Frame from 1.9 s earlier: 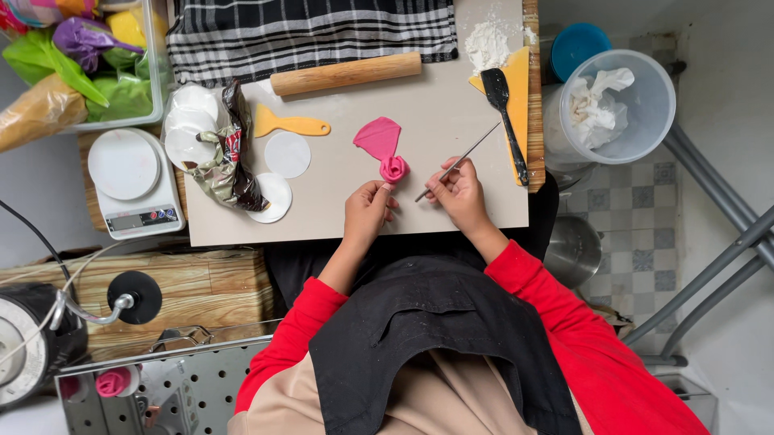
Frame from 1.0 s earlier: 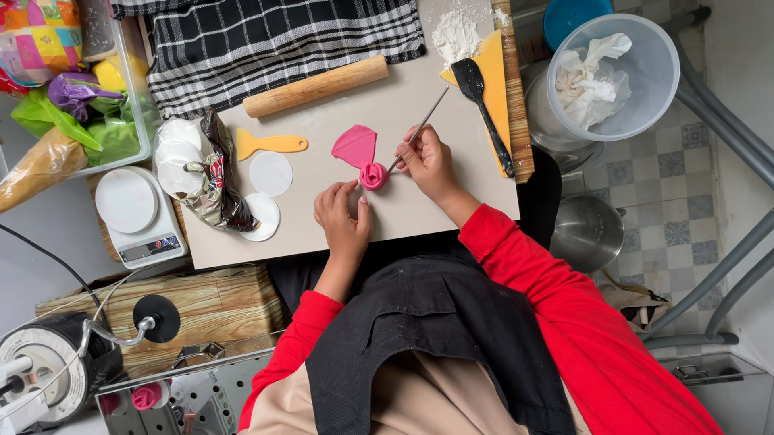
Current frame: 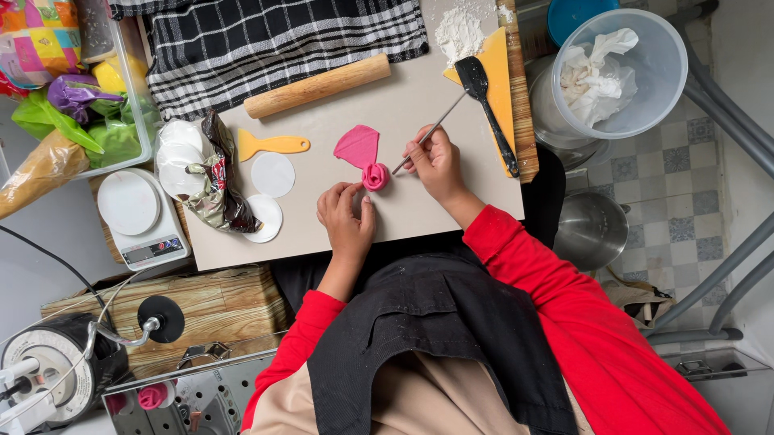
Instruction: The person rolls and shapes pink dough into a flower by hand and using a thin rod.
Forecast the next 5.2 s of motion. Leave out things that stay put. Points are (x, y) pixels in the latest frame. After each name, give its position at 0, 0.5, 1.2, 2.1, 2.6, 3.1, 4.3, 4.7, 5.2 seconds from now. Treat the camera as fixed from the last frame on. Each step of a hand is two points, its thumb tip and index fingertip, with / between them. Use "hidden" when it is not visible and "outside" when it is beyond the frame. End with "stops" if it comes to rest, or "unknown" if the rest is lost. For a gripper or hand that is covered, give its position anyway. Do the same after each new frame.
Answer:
left hand: (366, 199)/(362, 187) (367, 201)/(360, 189) (367, 201)/(361, 185) (371, 201)/(361, 180) (377, 212)/(362, 171) (375, 201)/(370, 169) (369, 198)/(372, 172) stops

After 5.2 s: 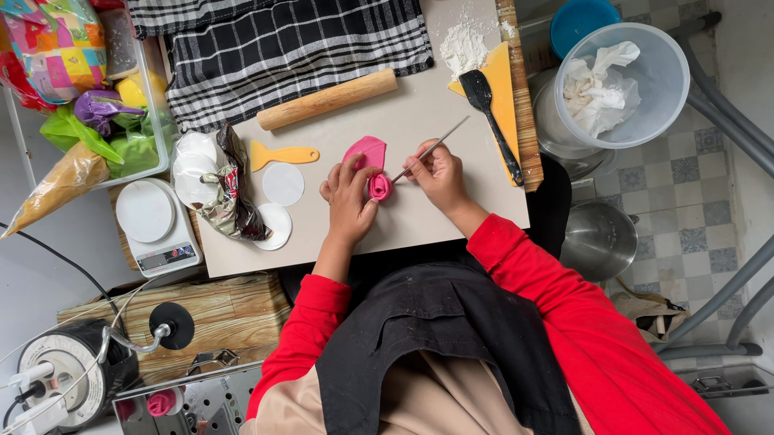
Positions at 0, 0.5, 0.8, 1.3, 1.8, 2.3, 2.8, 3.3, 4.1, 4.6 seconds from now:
thin metal rod: (431, 149) (432, 146) (435, 141) (428, 147) (422, 143) (413, 146) (416, 146) (395, 122) (369, 161) (381, 158)
left hand: (376, 204)/(380, 175) (373, 201)/(375, 172) (362, 197)/(365, 179) (367, 196)/(373, 178) (362, 195)/(362, 166) (348, 196)/(355, 179) (354, 204)/(365, 187) (339, 194)/(323, 166) (359, 183)/(364, 148) (369, 165)/(379, 130)
right hand: (410, 156)/(416, 157) (409, 155)/(417, 155) (413, 147)/(420, 147) (403, 154)/(411, 152) (397, 150)/(406, 149) (389, 155)/(399, 152) (394, 153)/(404, 150) (410, 136)/(401, 126) (389, 169)/(394, 169) (392, 169)/(396, 167)

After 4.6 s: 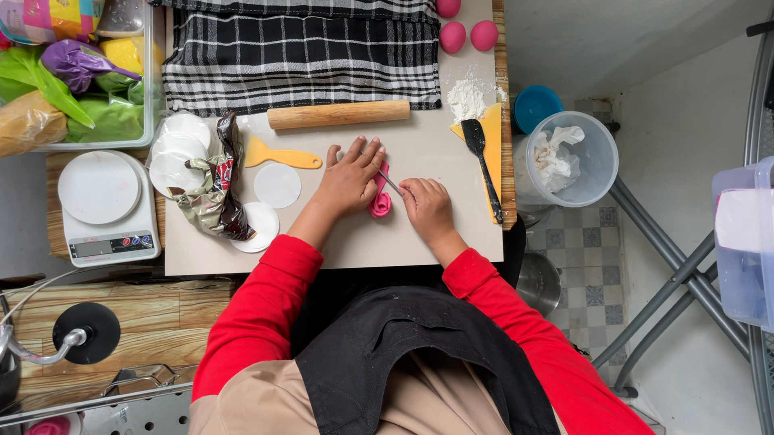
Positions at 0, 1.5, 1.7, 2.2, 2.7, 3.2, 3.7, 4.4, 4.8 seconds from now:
thin metal rod: (386, 178) (392, 185) (391, 189) (402, 183) (418, 169) (364, 164) (363, 156) (353, 156) (356, 152)
left hand: (370, 182)/(383, 152) (382, 151)/(394, 146) (392, 147)/(400, 145) (323, 155)/(330, 142) (306, 194)/(305, 174) (346, 230)/(357, 196) (348, 228)/(347, 192) (351, 223)/(331, 186) (352, 229)/(345, 187)
right hand: (399, 189)/(402, 188) (393, 218)/(406, 215) (403, 211)/(411, 214) (404, 176)/(405, 174) (431, 158)/(432, 157) (371, 147)/(374, 145) (386, 152)/(366, 143) (377, 146)/(345, 138) (382, 149)/(353, 139)

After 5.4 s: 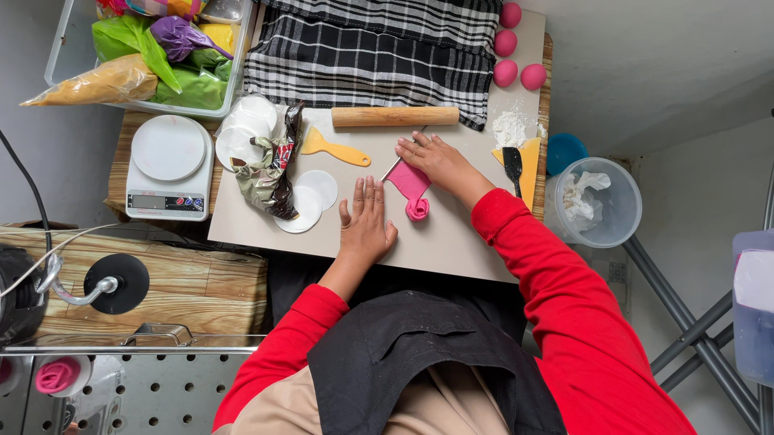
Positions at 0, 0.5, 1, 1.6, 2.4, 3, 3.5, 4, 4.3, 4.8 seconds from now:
thin metal rod: (403, 156) (420, 158) (471, 158) (473, 192) (498, 189) (505, 189) (529, 177) (506, 170) stops
left hand: (389, 226)/(379, 184) (387, 215)/(373, 175) (392, 204)/(391, 162) (397, 207)/(413, 175) (420, 187)/(431, 162) (415, 193)/(431, 170) (402, 163)/(416, 147) (387, 179)/(387, 161) (392, 175)/(393, 159) (401, 186)/(402, 184)
right hand: (426, 161)/(397, 149) (422, 144)/(423, 148) (467, 152)/(467, 155) (449, 210)/(452, 212) (453, 209)/(456, 206) (449, 214)/(450, 210) (463, 205)/(461, 197) (428, 170)/(430, 167) (421, 171)/(427, 172) (431, 174)/(428, 179)

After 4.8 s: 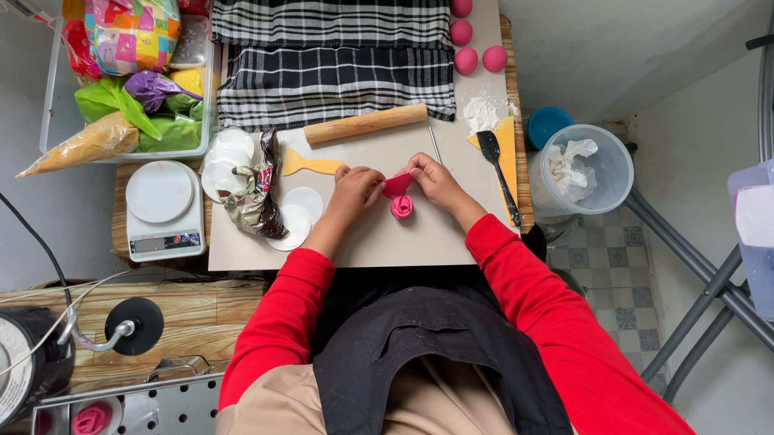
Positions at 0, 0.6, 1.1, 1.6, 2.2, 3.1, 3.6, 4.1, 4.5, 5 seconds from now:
left hand: (382, 185)/(382, 184) (389, 196)/(394, 191) (386, 202)/(391, 196) (388, 209)/(389, 193) (391, 209)/(392, 193) (390, 207)/(392, 192) (389, 219)/(392, 201) (388, 215)/(386, 200) (389, 213)/(386, 195) (390, 222)/(387, 198)
right hand: (406, 168)/(404, 173) (420, 179)/(418, 183) (412, 177)/(410, 181) (413, 177)/(413, 177) (417, 188)/(415, 184) (422, 199)/(420, 190) (425, 208)/(422, 195) (421, 201)/(424, 188) (418, 204)/(418, 193) (418, 208)/(420, 198)

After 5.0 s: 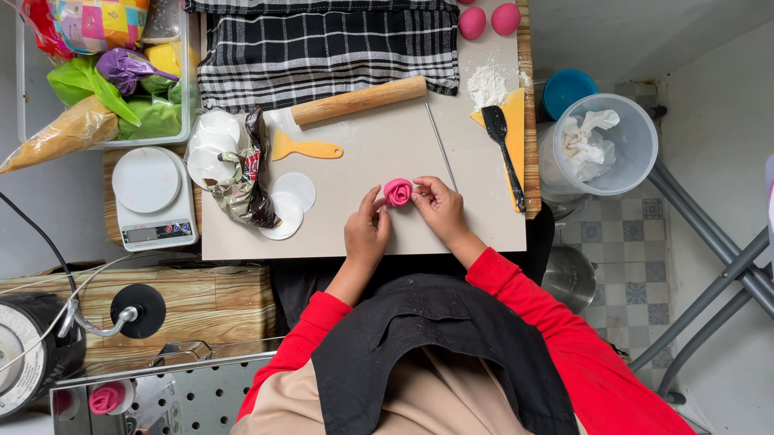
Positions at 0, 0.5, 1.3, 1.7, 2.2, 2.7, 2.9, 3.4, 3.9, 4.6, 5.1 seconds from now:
thin metal rod: (441, 147) (441, 147) (441, 147) (441, 147) (441, 147) (441, 147) (441, 147) (441, 149) (415, 179) (410, 188) (410, 190)
left hand: (384, 210)/(380, 186) (393, 227)/(367, 187) (394, 200)/(369, 174) (391, 202)/(370, 177) (392, 206)/(370, 179) (393, 205)/(373, 176) (395, 206)/(373, 176) (419, 237)/(389, 200) (417, 224)/(381, 192) stops
right hand: (414, 194)/(416, 183) (418, 196)/(416, 186) (400, 194)/(410, 178) (403, 195)/(409, 181) (405, 195)/(411, 182) (405, 197)/(411, 185) (408, 196)/(415, 182) (445, 176)/(461, 165) (436, 198)/(439, 195) (428, 209)/(429, 208) (426, 215)/(430, 218)

